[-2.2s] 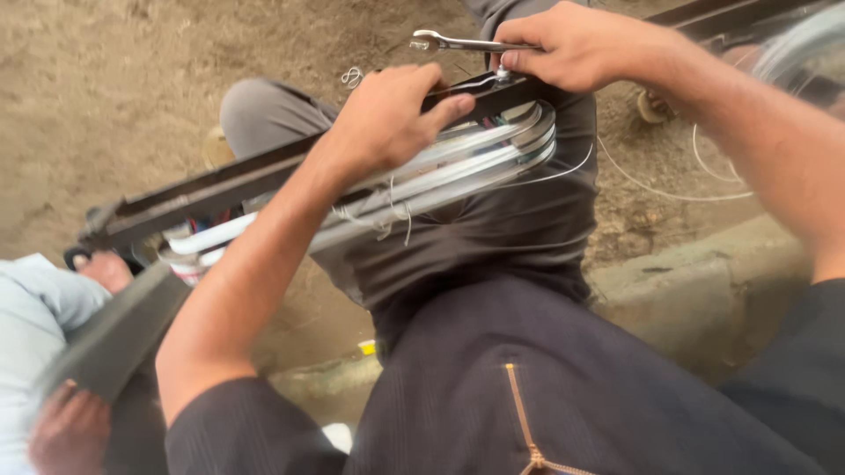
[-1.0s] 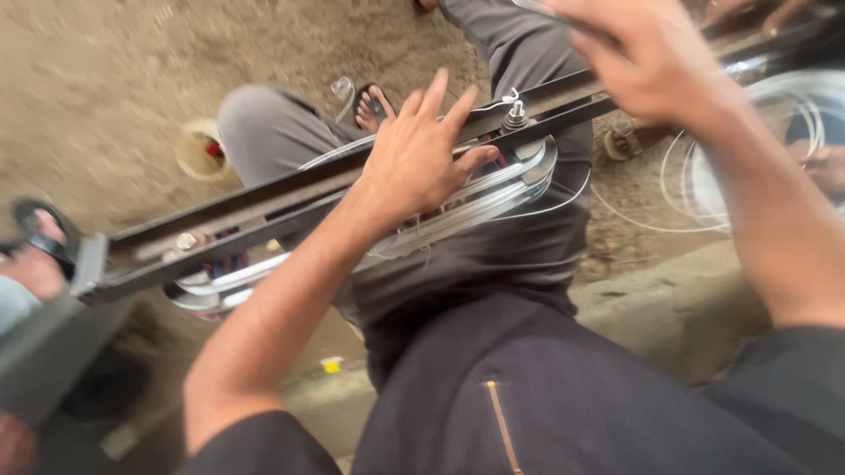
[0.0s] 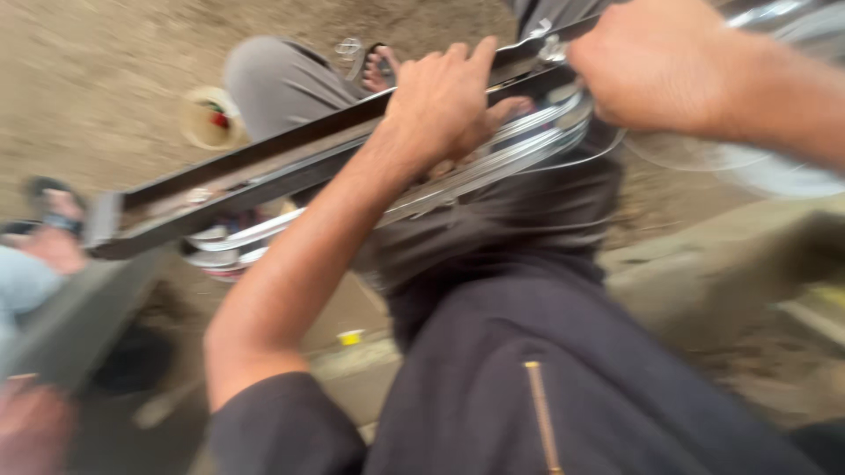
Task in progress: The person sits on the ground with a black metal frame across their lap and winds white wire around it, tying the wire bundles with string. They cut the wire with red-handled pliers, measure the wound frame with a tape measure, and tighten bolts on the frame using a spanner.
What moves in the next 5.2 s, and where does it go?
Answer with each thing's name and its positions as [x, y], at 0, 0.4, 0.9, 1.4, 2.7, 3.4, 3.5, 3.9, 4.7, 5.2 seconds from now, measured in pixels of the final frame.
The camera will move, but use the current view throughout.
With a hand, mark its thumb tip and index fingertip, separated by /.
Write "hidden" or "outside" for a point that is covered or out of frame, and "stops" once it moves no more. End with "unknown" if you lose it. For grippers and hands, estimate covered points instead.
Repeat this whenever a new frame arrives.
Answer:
black metal frame wound with white wire: [389, 148] [400, 135] [388, 148] [401, 163] [378, 136] [394, 141] [391, 143] [394, 148] [383, 141] [388, 136]
silver spanner: [570, 55] [547, 52] [564, 51] [574, 69] [615, 39] [611, 46] [608, 46] [617, 32] [631, 8] outside
left hand: [525, 105]/[482, 44] [510, 99]/[452, 64] [523, 105]/[455, 73] [521, 130]/[465, 92] [509, 96]/[493, 49] [532, 104]/[514, 10] [534, 101]/[522, 27] [527, 100]/[524, 99] [536, 92]/[496, 70] [546, 91]/[500, 39]
right hand: [570, 97]/[591, 86] [586, 84]/[589, 29] [587, 123]/[602, 75] [615, 124]/[569, 61] [648, 41]/[618, 24] [624, 55]/[620, 38] [626, 53]/[619, 40] [610, 68]/[625, 67] [642, 16]/[636, 3] outside

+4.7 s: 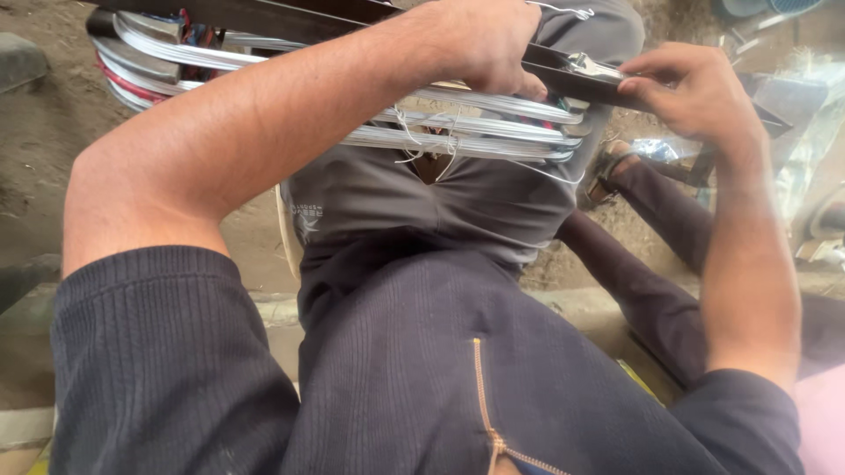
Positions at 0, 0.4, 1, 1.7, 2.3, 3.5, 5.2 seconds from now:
black metal frame wound with white wire: [363, 73] [371, 71] [364, 83] [365, 75] [366, 82] [373, 73] outside
silver spanner: [621, 74] [647, 50] [610, 83] [612, 83] [618, 86] [625, 83] [629, 190]
left hand: [532, 99]/[501, 63] [539, 104]/[516, 37] [532, 107]/[512, 36] [534, 103]/[507, 36] [532, 105]/[510, 45] [526, 100]/[550, 67] outside
right hand: [626, 85]/[625, 72] [658, 66]/[660, 58] [612, 92]/[621, 89] [626, 94]/[626, 86] [623, 98]/[635, 90] [647, 92]/[643, 75] [637, 187]/[631, 187]

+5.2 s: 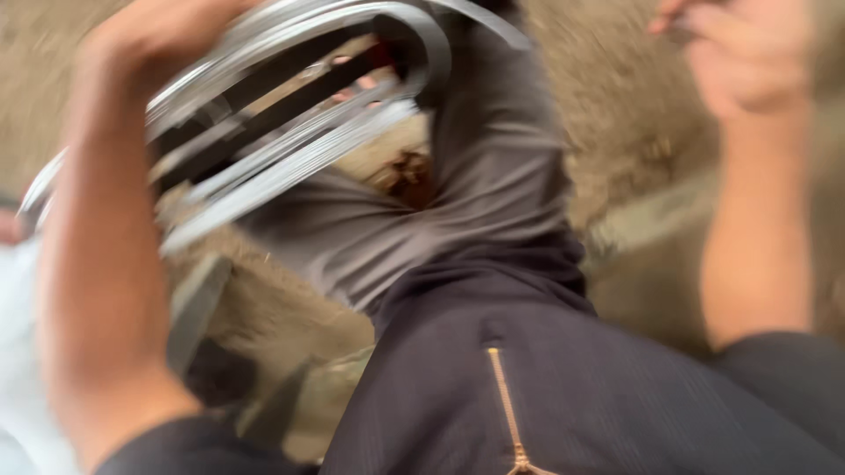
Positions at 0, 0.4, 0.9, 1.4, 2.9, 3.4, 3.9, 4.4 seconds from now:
black metal frame wound with white wire: [251, 119] [250, 116] [315, 132] [418, 21] outside [623, 24] [514, 106] [425, 171]
silver spanner: [680, 24] [604, 92] hidden hidden hidden hidden hidden hidden
blue tape measure: hidden hidden hidden hidden [262, 125] [256, 144] [250, 165] [100, 174]
left hand: outside/[227, 27] [208, 111]/[237, 64] [279, 136]/[326, 83] outside unknown
right hand: [691, 11]/[681, 17] [583, 77]/[587, 93] [539, 74]/[541, 65] outside/[679, 1] outside outside outside outside

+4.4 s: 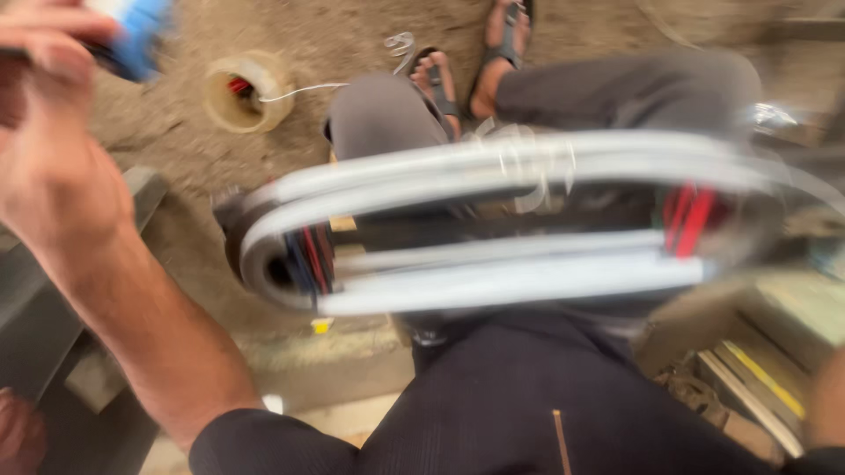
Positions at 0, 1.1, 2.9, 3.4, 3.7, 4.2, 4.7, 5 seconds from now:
black metal frame wound with white wire: [502, 224] hidden [460, 188] [440, 197] [437, 199] [439, 197] [436, 191] [432, 191]
silver spanner: hidden hidden hidden [740, 259] [724, 263] [730, 267] [716, 255] [719, 241]
blue tape measure: [129, 33] [330, 280] [762, 258] [731, 255] [725, 265] [727, 264] [726, 265] [729, 258]
left hand: [73, 65]/[97, 81] outside [269, 247]/[184, 245] [265, 279]/[162, 254] [265, 278]/[158, 249] [260, 267]/[163, 244] [264, 269]/[157, 238] [261, 260]/[154, 235]

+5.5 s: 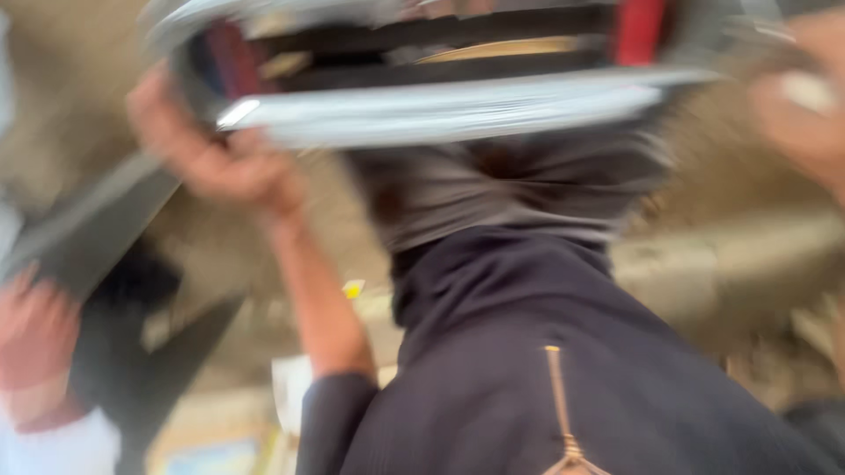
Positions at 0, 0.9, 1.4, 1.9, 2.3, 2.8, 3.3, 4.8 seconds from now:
black metal frame wound with white wire: [442, 53] [415, 52] [419, 55] [415, 49] [425, 51] [422, 49] [420, 52] [447, 47]
silver spanner: [791, 45] [806, 42] [788, 51] [802, 44] [803, 51] [773, 56] [764, 53] [785, 38]
blue tape measure: [805, 92] [820, 78] [812, 84] [819, 79] [828, 88] [800, 89] stops
left hand: [241, 120]/[149, 89] [233, 114]/[166, 107] [251, 122]/[157, 80] [247, 109]/[168, 88] [258, 102]/[165, 79] [244, 99]/[168, 84] [245, 106]/[168, 84] [253, 125]/[183, 87]

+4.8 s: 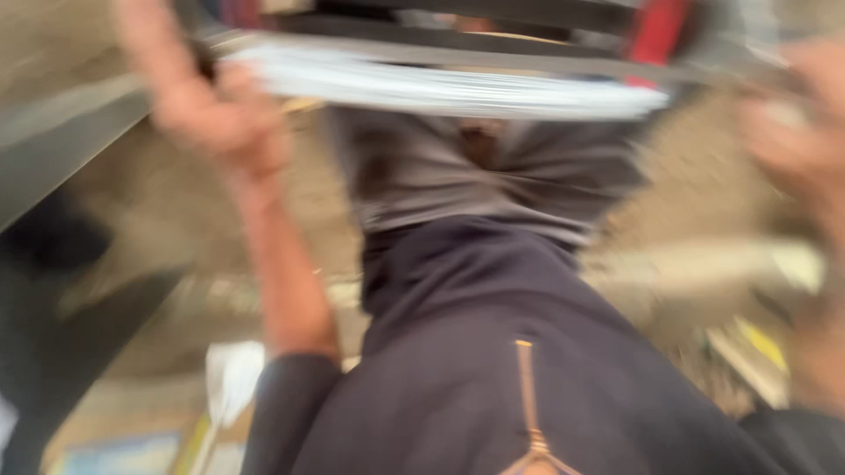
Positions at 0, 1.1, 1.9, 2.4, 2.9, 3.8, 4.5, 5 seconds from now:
black metal frame wound with white wire: [456, 24] [422, 30] [472, 20] [401, 14] outside outside [435, 12] [439, 15]
silver spanner: [772, 73] [749, 76] [724, 141] [715, 165] outside outside outside outside
left hand: [232, 63]/outside [219, 64]/[125, 3] [482, 148]/[478, 145] [515, 13]/[530, 2] outside outside [576, 1]/outside [549, 1]/outside
right hand: [746, 113]/[748, 99] [752, 120]/[756, 100] [601, 166]/[604, 181] [707, 136]/[689, 147] outside outside [670, 12]/outside [699, 11]/outside

